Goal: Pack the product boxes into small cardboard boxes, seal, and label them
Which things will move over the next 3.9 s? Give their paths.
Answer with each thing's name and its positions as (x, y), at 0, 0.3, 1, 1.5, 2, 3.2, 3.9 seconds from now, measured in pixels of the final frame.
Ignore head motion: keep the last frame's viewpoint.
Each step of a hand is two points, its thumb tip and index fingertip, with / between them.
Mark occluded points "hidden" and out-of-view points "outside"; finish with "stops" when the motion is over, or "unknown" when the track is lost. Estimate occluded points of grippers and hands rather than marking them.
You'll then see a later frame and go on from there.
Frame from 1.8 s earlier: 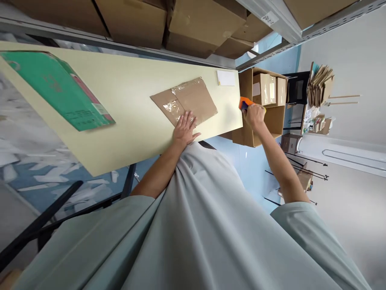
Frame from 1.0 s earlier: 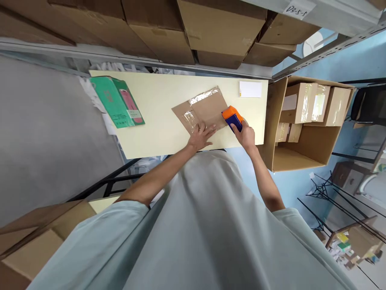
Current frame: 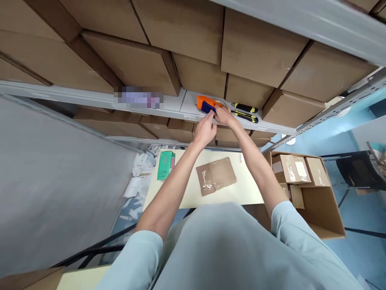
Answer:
small brown cardboard box: (216, 176) (216, 176) (217, 174) (215, 174) (209, 175) (210, 188) (210, 187)
left hand: (215, 125)/(214, 111) (207, 151)/(205, 140) (213, 200)/(212, 187) (206, 191)/(205, 184) (192, 179)/(192, 178) (195, 187)/(199, 179) (206, 196)/(205, 186)
right hand: (215, 114)/(214, 112) (216, 115)/(218, 106) (222, 196)/(221, 189) (230, 183)/(235, 175) (228, 178)/(229, 179) (225, 186)/(225, 194) (222, 185)/(226, 177)

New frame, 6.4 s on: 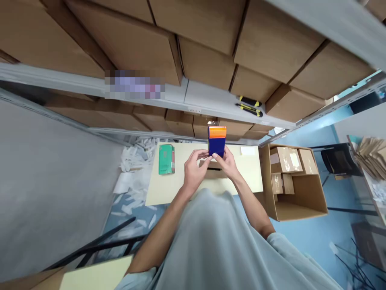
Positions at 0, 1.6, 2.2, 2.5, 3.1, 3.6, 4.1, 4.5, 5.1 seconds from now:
orange and blue tape dispenser: (217, 140) (228, 181) (221, 169) (220, 167) (223, 169) (234, 173) (247, 175) (245, 174) (249, 176)
left hand: (210, 156)/(209, 153) (197, 174)/(196, 175) (197, 166)/(195, 169) (197, 169)/(196, 169) (212, 178)/(213, 154) (206, 178)/(208, 158) (206, 181)/(203, 160) (204, 183)/(206, 162) (203, 185)/(208, 169)
right hand: (213, 154)/(213, 147) (230, 188)/(235, 188) (214, 172)/(225, 173) (211, 170)/(221, 170) (218, 170)/(228, 172) (230, 174)/(240, 178) (244, 177)/(253, 178) (242, 177)/(251, 178) (237, 180)/(239, 177)

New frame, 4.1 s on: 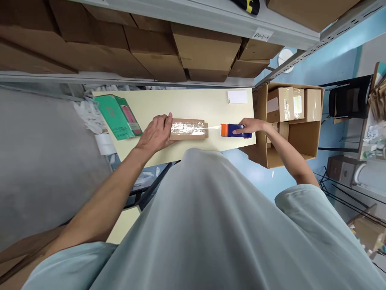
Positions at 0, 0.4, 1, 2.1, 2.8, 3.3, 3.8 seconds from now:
small brown cardboard box: (187, 129) (187, 129) (187, 134) (164, 115) (178, 116) (186, 129) (188, 128)
orange and blue tape dispenser: (235, 130) (233, 129) (238, 131) outside outside stops
left hand: (182, 141)/(170, 114) (180, 143)/(175, 117) (179, 146)/(180, 126) (146, 67)/(91, 1) (161, 111)/(157, 106) (177, 131)/(167, 133) (173, 127)/(176, 131)
right hand: (229, 136)/(240, 136) (227, 135)/(239, 135) (222, 137)/(225, 133) outside (196, 109)/(199, 107) (201, 127)/(208, 120) unknown

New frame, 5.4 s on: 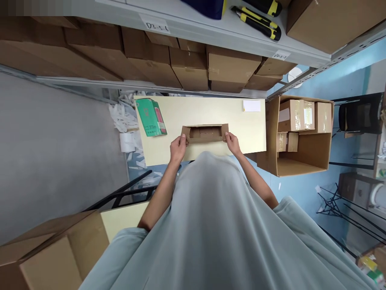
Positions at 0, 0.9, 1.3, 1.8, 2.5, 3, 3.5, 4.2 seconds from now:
left hand: (184, 133)/(187, 140) (183, 131)/(176, 125) (179, 128)/(178, 130) (179, 125)/(176, 129) (178, 127)/(175, 125) (171, 129)/(168, 124) (186, 136)/(184, 128) (189, 146)/(183, 134)

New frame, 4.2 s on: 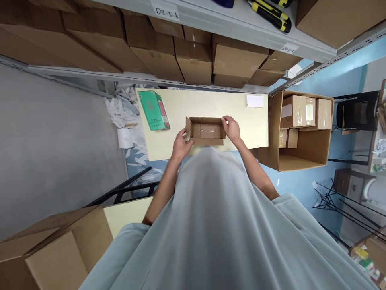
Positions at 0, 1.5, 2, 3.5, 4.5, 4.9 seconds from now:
small brown cardboard box: (206, 130) (207, 121) (210, 129) (209, 127) (208, 131) (205, 133)
left hand: (194, 140)/(187, 128) (185, 129)/(183, 128) (190, 141)/(193, 138) (204, 129)/(202, 130) (188, 131)/(181, 125) (190, 141)/(184, 138)
right hand: (222, 118)/(220, 121) (227, 126)/(226, 130) (228, 138)/(226, 135) (224, 128)/(226, 132) (223, 132)/(226, 133) (216, 130)/(225, 136)

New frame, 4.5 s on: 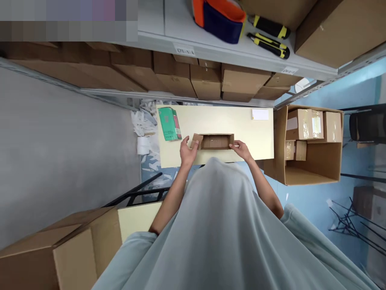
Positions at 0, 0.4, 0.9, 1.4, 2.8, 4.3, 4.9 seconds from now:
small brown cardboard box: (215, 142) (212, 144) (179, 179) hidden hidden (204, 145) (203, 145)
green product box: (169, 124) (169, 124) (169, 124) (169, 124) (164, 119) (203, 148) (201, 148)
left hand: (197, 142)/(190, 136) (198, 151)/(192, 148) (165, 199)/(166, 199) unknown
right hand: (228, 143)/(231, 144) (222, 142)/(229, 148) (191, 167)/(202, 168) unknown

